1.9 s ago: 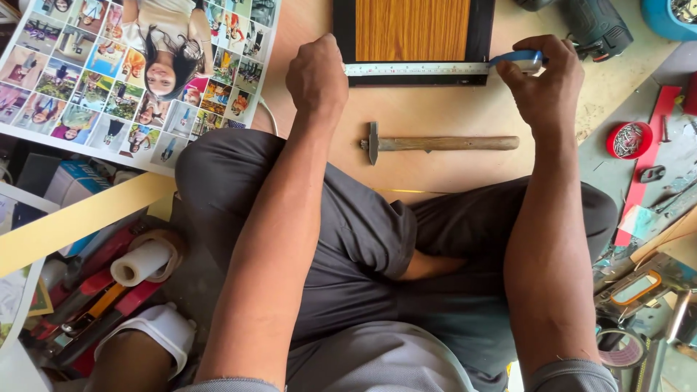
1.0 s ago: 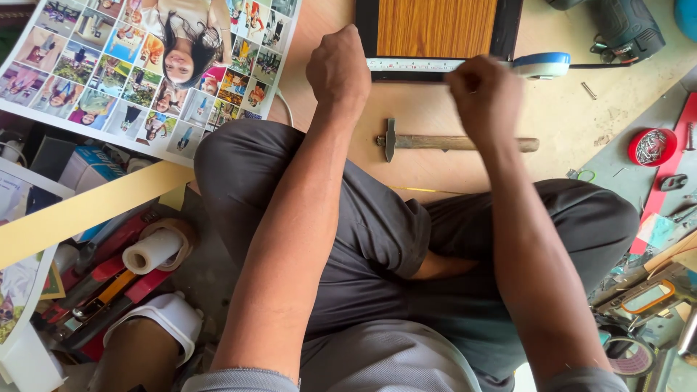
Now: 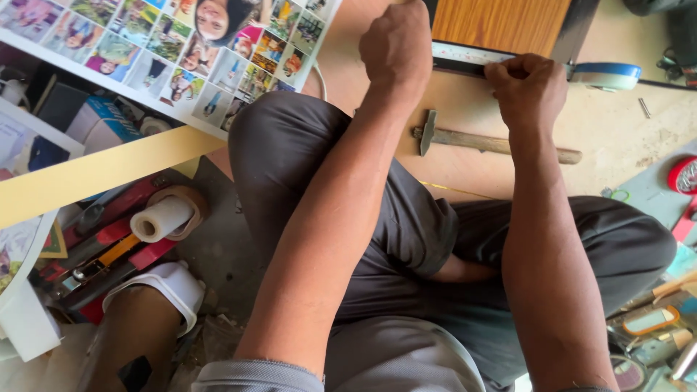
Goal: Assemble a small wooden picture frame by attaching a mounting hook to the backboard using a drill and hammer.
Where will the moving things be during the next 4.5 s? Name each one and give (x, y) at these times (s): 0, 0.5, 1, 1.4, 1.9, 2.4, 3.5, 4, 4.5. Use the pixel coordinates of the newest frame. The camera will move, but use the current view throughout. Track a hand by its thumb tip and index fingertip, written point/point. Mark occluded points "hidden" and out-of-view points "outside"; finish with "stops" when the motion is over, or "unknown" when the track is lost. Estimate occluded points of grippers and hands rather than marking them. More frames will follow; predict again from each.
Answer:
blue and white tape measure: (606, 76) (608, 70) (608, 71) (609, 72) (613, 72) (606, 82) outside hidden hidden
left hand: (408, 16)/(409, 26) (406, 14)/(406, 24) (407, 15)/(406, 26) (407, 14)/(405, 27) (409, 15)/(409, 27) (410, 24)/(414, 34) (477, 71)/(479, 2) (468, 72)/(472, 7) (471, 61)/(474, 6)
right hand: (494, 64)/(500, 69) (497, 67)/(501, 72) (496, 63)/(502, 71) (496, 66)/(501, 74) (500, 65)/(505, 73) (579, 85)/(593, 81) outside outside outside

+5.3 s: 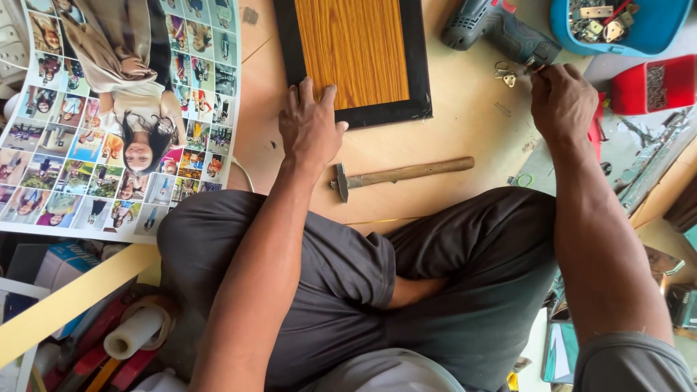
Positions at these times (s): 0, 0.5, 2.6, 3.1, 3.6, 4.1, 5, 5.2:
metal mounting hook with ring: (533, 68) (435, 144) (364, 117) stops
left hand: (346, 128)/(331, 87) (340, 109)/(344, 93) (359, 105)/(330, 81) (358, 106)/(332, 81) (358, 109)/(330, 81) (359, 114)/(329, 65) (357, 113)/(322, 62) (356, 111)/(325, 66)
right hand: (538, 82)/(545, 83) (452, 137)/(453, 139) (367, 119)/(374, 118) (366, 121)/(374, 119) (366, 122)/(374, 119) (455, 100)/(456, 98) (504, 117)/(506, 120) (512, 110)/(511, 104)

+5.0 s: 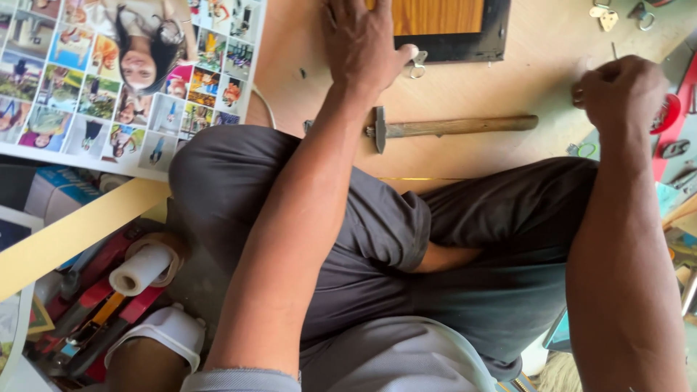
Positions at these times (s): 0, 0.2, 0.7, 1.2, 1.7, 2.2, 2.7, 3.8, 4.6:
wooden-handled hammer: (453, 127) (453, 127) (453, 127) (453, 127) (453, 127) (453, 127) (459, 130) (503, 75) (481, 136)
left hand: (410, 52)/outside (410, 48)/outside (411, 47)/outside (402, 40)/(401, 14) (401, 45)/(415, 40) (419, 55)/(418, 42) (419, 53)/(416, 50) (418, 47)/(413, 50) (419, 35)/outside
right hand: (588, 79)/(588, 83) (608, 72)/(608, 64) (483, 46)/(483, 43) (434, 39)/(436, 43) (430, 38)/(431, 38) (426, 47)/(427, 41) (447, 142)/(443, 120) (495, 86)/(497, 58) (458, 138)/(463, 128)

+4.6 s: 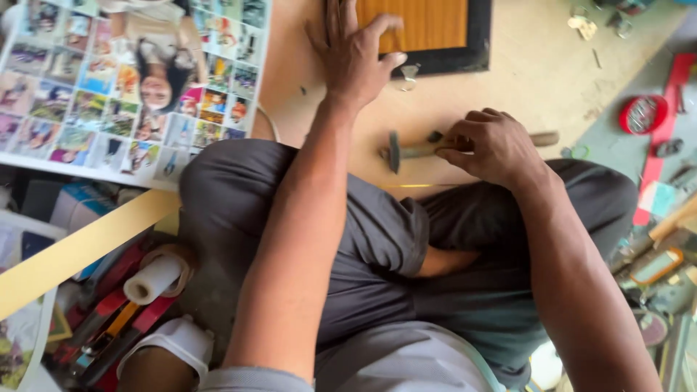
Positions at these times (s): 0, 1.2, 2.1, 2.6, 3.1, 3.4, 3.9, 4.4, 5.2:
wooden-handled hammer: (470, 146) (454, 146) stops
metal mounting hook with ring: (408, 76) (406, 80) stops
left hand: (403, 58)/(393, 26) (404, 71)/outside (395, 71)/outside (394, 71)/outside (397, 72)/outside (397, 70)/outside (392, 75)/(361, 1) (391, 74)/(362, 1) (389, 68)/(365, 5)
right hand: (447, 149)/(451, 139) (413, 66)/(417, 67) unknown

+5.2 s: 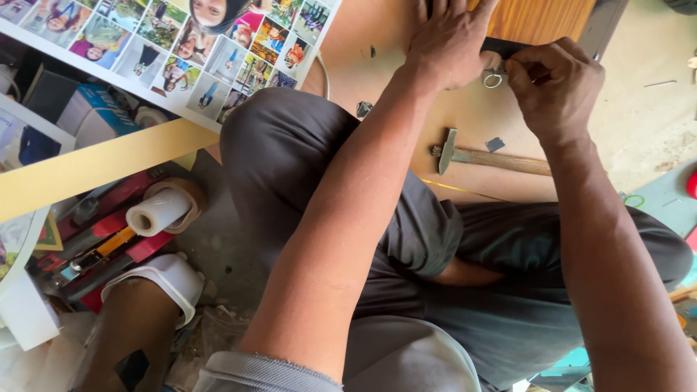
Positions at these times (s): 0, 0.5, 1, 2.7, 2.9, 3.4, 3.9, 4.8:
dark cordless drill: outside outside outside outside (677, 69) (658, 56) (652, 46) (648, 43)
left hand: (489, 58)/outside (486, 58)/outside (483, 64)/outside (490, 59)/(503, 57) (488, 55)/(504, 56) stops
right hand: (509, 65)/(518, 64) (504, 64)/(516, 64) (509, 72)/(511, 63) outside (688, 97)/(696, 74) (616, 93)/(621, 79) (609, 91)/(612, 74) (606, 90)/(605, 73)

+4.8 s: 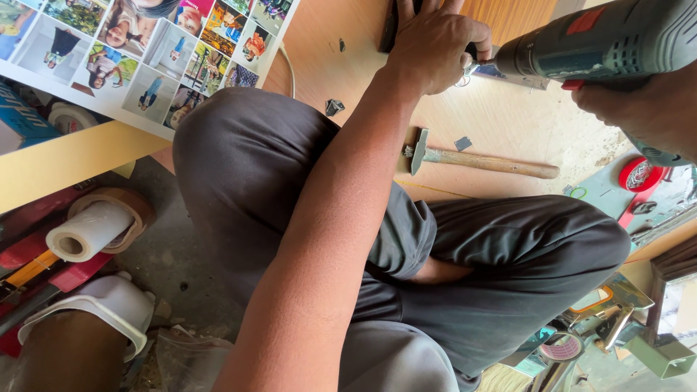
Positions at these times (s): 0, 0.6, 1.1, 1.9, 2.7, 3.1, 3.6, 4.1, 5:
metal mounting hook with ring: (464, 74) (468, 76) (469, 77) (466, 65) (476, 68) (479, 63) (476, 64) stops
dark cordless drill: (613, 52) (606, 49) (589, 54) (592, 49) outside outside stops
thin metal nail: (602, 88) (602, 88) (602, 88) (602, 88) (602, 88) (579, 78) (543, 63) (499, 44) hidden
left hand: (468, 61)/(483, 58) (471, 62)/(486, 58) (474, 61)/(489, 55) (469, 47)/(477, 44) (466, 66)/(482, 47) (467, 64)/(480, 39) (470, 69)/(477, 35) (466, 58)/(478, 29) (476, 55)/(475, 46)
right hand: (574, 97)/(572, 79) (574, 95)/(580, 58) (571, 96)/(580, 44) (570, 102)/(595, 65) (663, 78)/(682, 77) (615, 79)/(623, 84) (615, 73)/(622, 56) (512, 38)/(515, 35) (502, 75)/(519, 54)

